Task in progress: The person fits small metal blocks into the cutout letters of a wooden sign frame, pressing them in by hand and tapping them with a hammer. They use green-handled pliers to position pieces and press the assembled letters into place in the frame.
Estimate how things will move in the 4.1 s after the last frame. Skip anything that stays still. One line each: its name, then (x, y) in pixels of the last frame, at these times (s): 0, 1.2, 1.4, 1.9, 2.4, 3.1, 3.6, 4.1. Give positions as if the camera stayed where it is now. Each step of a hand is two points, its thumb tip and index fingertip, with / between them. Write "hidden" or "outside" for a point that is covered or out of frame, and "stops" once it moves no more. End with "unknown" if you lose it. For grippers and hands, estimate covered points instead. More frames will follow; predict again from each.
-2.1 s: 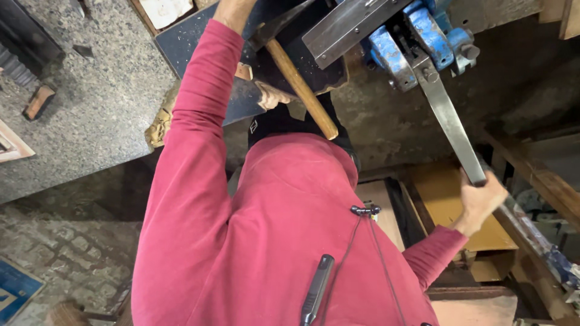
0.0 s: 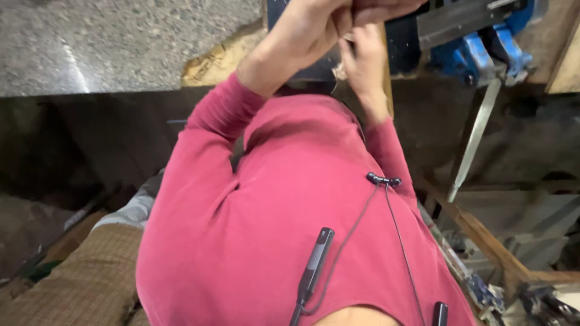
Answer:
bent steel strip: hidden (401, 34) (395, 27) (430, 28) (432, 28) (405, 25) (340, 15) (360, 26)
small wooden template block: hidden (424, 47) (416, 43) (431, 53) (423, 54) (407, 50) (369, 30) hidden
right hand: (342, 39)/(345, 25) (402, 52)/(417, 41) (395, 55)/(398, 40) (423, 68)/(452, 47) (427, 63)/(449, 54) (377, 65)/(431, 34) (349, 46)/(368, 27) (363, 44)/(362, 37)

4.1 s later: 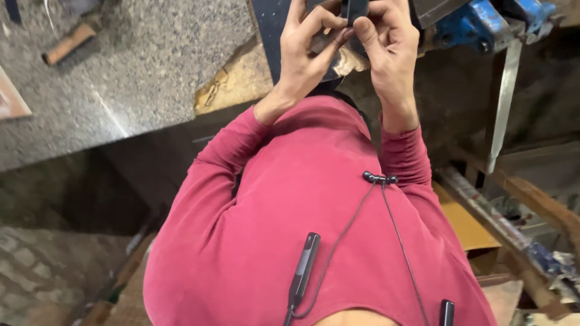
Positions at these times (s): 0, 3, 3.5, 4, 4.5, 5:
bent steel strip: (355, 9) hidden hidden hidden outside outside
small wooden template block: hidden hidden (322, 31) (322, 31) (343, 14) outside
steel lever of bending machine: (504, 104) (461, 126) (462, 119) (499, 115) stops
right hand: (362, 27)/(360, 20) (455, 176)/(468, 179) (455, 174)/(467, 174) (478, 127)/(501, 118) (323, 45)/(319, 16) (366, 9)/outside

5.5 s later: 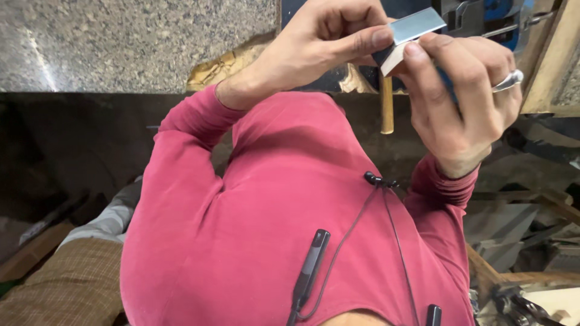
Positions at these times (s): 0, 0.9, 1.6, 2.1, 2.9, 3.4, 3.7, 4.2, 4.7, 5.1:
bent steel strip: (410, 29) (415, 51) (417, 64) (421, 42) (420, 39) (403, 32) (409, 61) (418, 87) (413, 85) (390, 60)
small wooden template block: (397, 58) (406, 75) (409, 85) (413, 63) (414, 58) (399, 53) (418, 71) (425, 110) (420, 106) (401, 75)
thin dark scriber: hidden hidden hidden hidden hidden hidden hidden (369, 103) (374, 101) (345, 79)
left hand: (382, 35)/(386, 49) (389, 49)/(395, 59) (398, 58)/(396, 64) (401, 73)/(411, 45) (391, 58)/(401, 37) (384, 63)/(385, 31) (386, 72)/(398, 45) (372, 106)/(401, 104) (373, 104)/(397, 101) (354, 80)/(380, 76)
right hand: (402, 66)/(411, 43) (395, 88)/(421, 71) (397, 90)/(420, 87) (405, 87)/(445, 67) (413, 64)/(440, 50) (365, 73)/(424, 38) (388, 73)/(426, 52) (399, 102)/(441, 86) (395, 98)/(435, 82) (384, 88)/(408, 61)

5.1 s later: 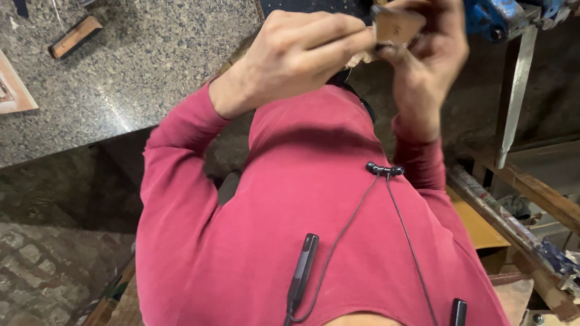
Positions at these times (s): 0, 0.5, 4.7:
bent steel strip: (381, 14) (354, 30) hidden
small wooden template block: (397, 27) (356, 13) outside
thin dark scriber: (335, 52) (324, 37) hidden
left hand: (341, 52)/(364, 39) (338, 33)/(341, 21) unknown
right hand: (380, 48)/(404, 8) (375, 22)/(359, 20) (489, 12)/outside

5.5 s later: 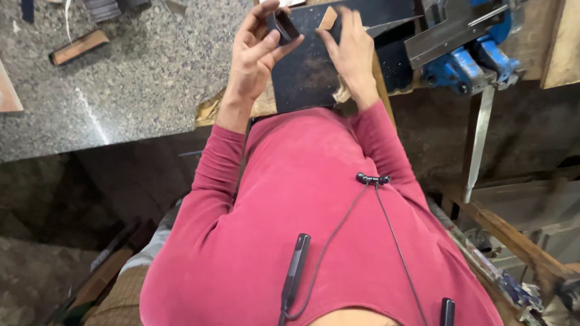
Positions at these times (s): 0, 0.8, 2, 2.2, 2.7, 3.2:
bent steel strip: (285, 25) (303, 22) (349, 29) (351, 30) (353, 39) (316, 26)
small wooden template block: (328, 18) (330, 43) (356, 50) (354, 54) (358, 57) (334, 63)
left hand: (279, 36)/(278, 4) (291, 28)/(294, 16) (337, 39)/(341, 38) (336, 42)/(344, 35) (337, 45)/(340, 39) (313, 35)/(314, 10)
right hand: (319, 29)/(337, 11) (326, 43)/(334, 34) (331, 69)/(372, 25) (334, 65)/(373, 30) (339, 67)/(375, 41) (320, 68)/(340, 45)

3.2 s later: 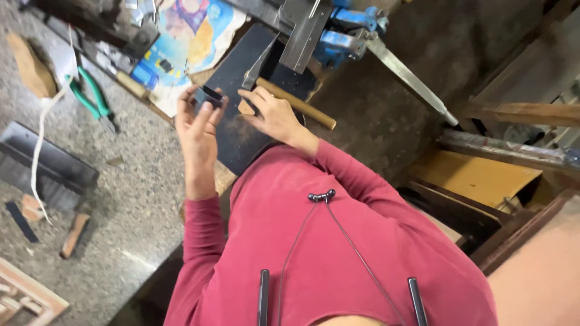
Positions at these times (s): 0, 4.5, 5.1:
bent steel strip: (208, 97) hidden (288, 73)
steel lever of bending machine: (412, 81) (398, 90) (403, 81)
left hand: (211, 105)/(198, 88) (251, 6)/(247, 3) (288, 97)/(277, 72)
right hand: (241, 118)/(241, 92) (422, 119)/(435, 107) (292, 94)/(295, 78)

